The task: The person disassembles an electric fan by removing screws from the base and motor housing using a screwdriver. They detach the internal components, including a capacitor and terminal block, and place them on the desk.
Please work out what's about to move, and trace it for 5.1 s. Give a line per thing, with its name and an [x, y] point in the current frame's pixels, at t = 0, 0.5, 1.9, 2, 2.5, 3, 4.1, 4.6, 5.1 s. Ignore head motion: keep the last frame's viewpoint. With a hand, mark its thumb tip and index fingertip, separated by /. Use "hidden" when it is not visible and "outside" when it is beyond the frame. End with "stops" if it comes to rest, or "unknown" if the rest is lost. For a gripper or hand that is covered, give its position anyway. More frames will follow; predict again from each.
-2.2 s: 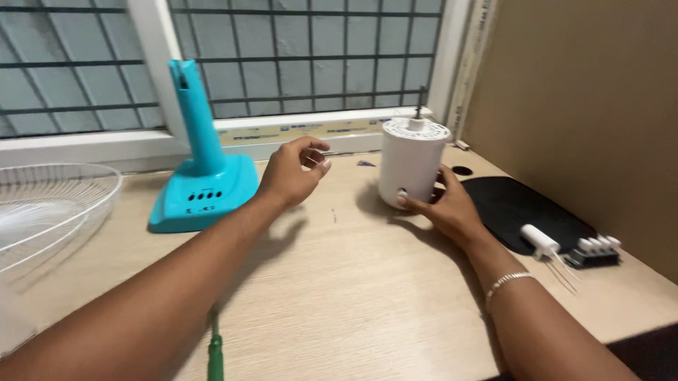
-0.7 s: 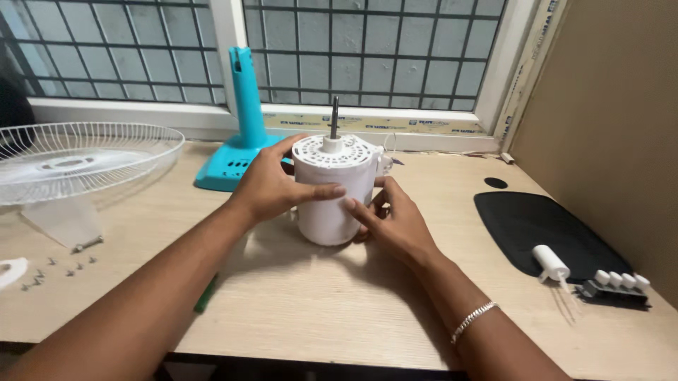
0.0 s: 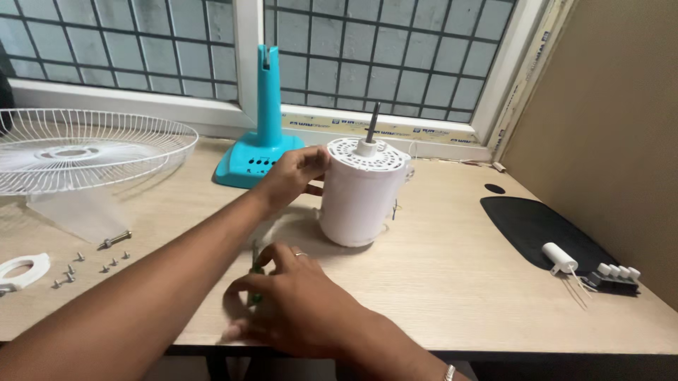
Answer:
white fan motor housing: [360, 192] [359, 178] [370, 160] [370, 161] [356, 161] [359, 164] [363, 163] stops
green screwdriver: [255, 278] [285, 258] [419, 165] [419, 164] [396, 168] [412, 171] [422, 174] [411, 167] [398, 181]
left hand: [329, 148]/[342, 164] [288, 142]/[334, 165] [360, 190]/[358, 132] [357, 187]/[358, 133] [341, 179]/[345, 129] [348, 151]/[338, 133] [367, 170]/[340, 140] [369, 170]/[345, 140] [366, 165]/[328, 179]
right hand: [234, 337]/[231, 292] [304, 259]/[298, 257] [412, 151]/[407, 139] [412, 154]/[405, 141] [381, 165]/[389, 145] [400, 162]/[390, 159] [418, 174]/[431, 163] [415, 169]/[408, 168] [407, 183]/[396, 200]

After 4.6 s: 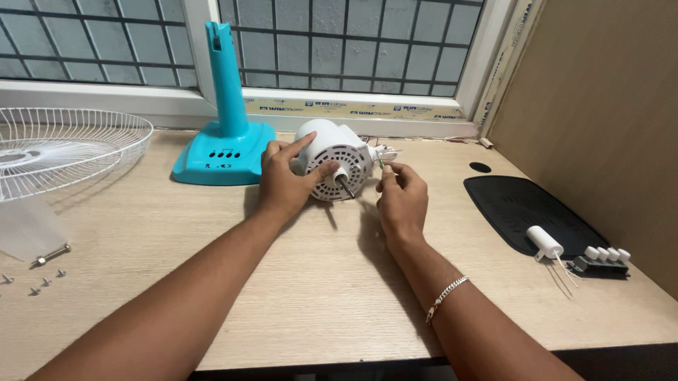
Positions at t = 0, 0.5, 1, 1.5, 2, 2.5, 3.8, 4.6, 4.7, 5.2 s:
white fan motor housing: [333, 160] [333, 157] [347, 154] [345, 154] [342, 155] [341, 157] [324, 154] [329, 154] stops
green screwdriver: [381, 166] [368, 180] [366, 179] [358, 179] [360, 174] [358, 185] [351, 182] [356, 191] [357, 191] [363, 191]
left hand: [338, 168]/[313, 136] [335, 163]/[296, 177] [339, 162]/[356, 187] [337, 160]/[344, 181] [338, 170]/[339, 188] [331, 174]/[337, 184] [325, 172]/[335, 177] [329, 172]/[338, 179] stops
right hand: [387, 168]/[380, 166] [379, 182]/[368, 200] [380, 180]/[372, 199] [367, 178]/[363, 194] [362, 181]/[356, 190] [364, 187]/[357, 206] [361, 179]/[354, 193] [363, 184]/[353, 204] [363, 185]/[354, 204] [369, 180]/[359, 191]

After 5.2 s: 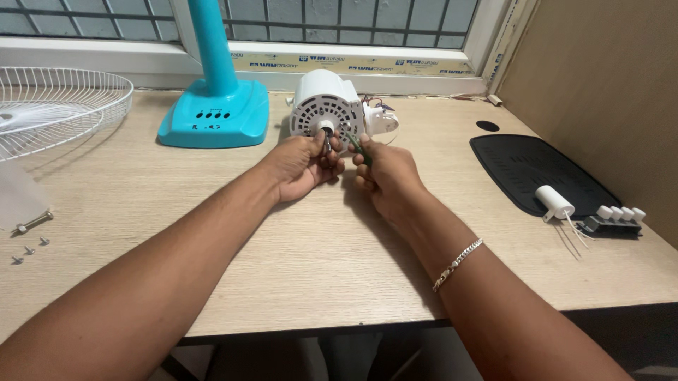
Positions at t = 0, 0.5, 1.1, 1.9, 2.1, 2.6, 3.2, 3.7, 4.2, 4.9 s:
white fan motor housing: [325, 110] [322, 109] [325, 108] [337, 113] [337, 113] [337, 114] [330, 114] [316, 116] [310, 119] [305, 120]
green screwdriver: [359, 149] [367, 144] [373, 148] [373, 137] hidden hidden hidden [355, 142] [349, 136] [341, 128]
left hand: [325, 128]/[335, 138] [331, 134]/[338, 143] [342, 134]/[348, 147] [321, 127]/[311, 110] [321, 128]/[311, 111] [319, 129]/[317, 100] [313, 111]/[292, 129] [308, 104]/[283, 137] [311, 106]/[316, 96] [302, 89]/[298, 79]
right hand: [366, 137]/[355, 150] [355, 145]/[361, 134] [373, 158]/[355, 141] [380, 140]/[380, 138] [383, 126]/[378, 142] [360, 133]/[349, 156] [346, 132]/[338, 156] [343, 146]/[342, 144] [338, 138]/[336, 136] [343, 135]/[342, 142]

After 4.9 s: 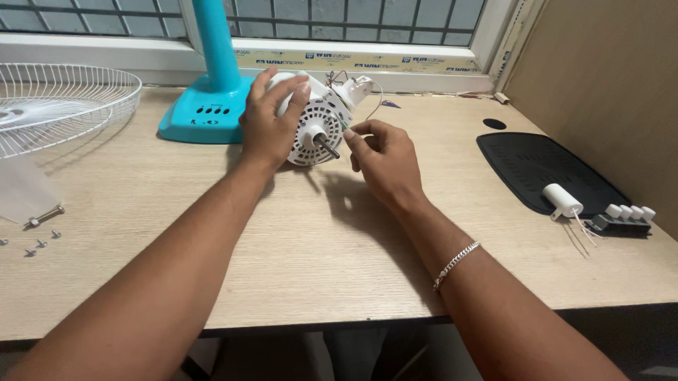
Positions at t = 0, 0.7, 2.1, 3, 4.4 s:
green screwdriver: [345, 127] [337, 134] [351, 135] [361, 137] [355, 138]
right hand: [348, 134]/[347, 140] [342, 141]/[341, 156] [352, 128]/[355, 131] [345, 137]/[358, 130] [349, 129]/[352, 133]

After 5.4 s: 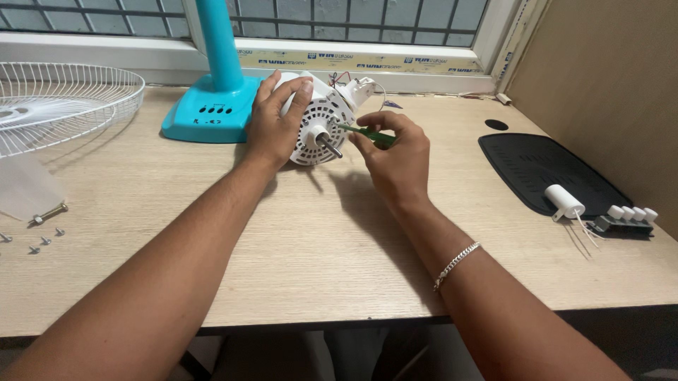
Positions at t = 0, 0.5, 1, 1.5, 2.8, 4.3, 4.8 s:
green screwdriver: [371, 133] [373, 132] [371, 130] [371, 129] [367, 113] [379, 113] [375, 112]
left hand: [308, 87]/[309, 82] [308, 88]/[309, 82] [308, 88]/[309, 81] [308, 87]/[309, 82] [303, 89]/[309, 82] [327, 131]/[310, 79] [325, 130]/[309, 79]
right hand: [350, 132]/[357, 122] [358, 126]/[366, 126] [359, 124]/[365, 130] [357, 123]/[364, 129] [369, 96]/[369, 106] [375, 100]/[372, 114] [367, 106]/[367, 109]

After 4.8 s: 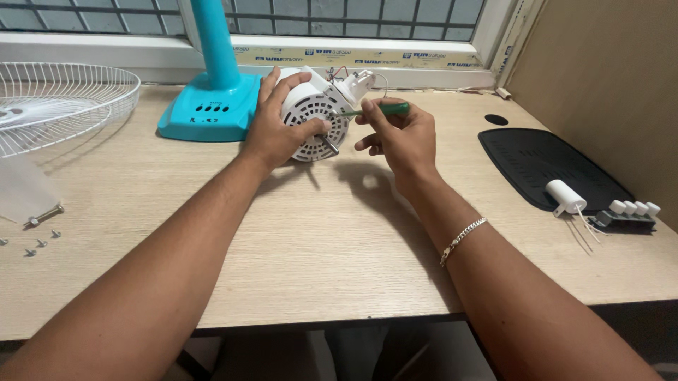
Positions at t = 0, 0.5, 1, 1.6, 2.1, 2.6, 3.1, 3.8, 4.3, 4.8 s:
right hand: [367, 104]/[367, 107] [372, 106]/[369, 109] [365, 109]/[362, 104] [370, 102]/[367, 108] [364, 109]/[365, 108] [368, 99]/[365, 108] [370, 95]/[366, 100] [369, 103]/[368, 102] [356, 115]/[356, 105] [364, 104]/[362, 101]

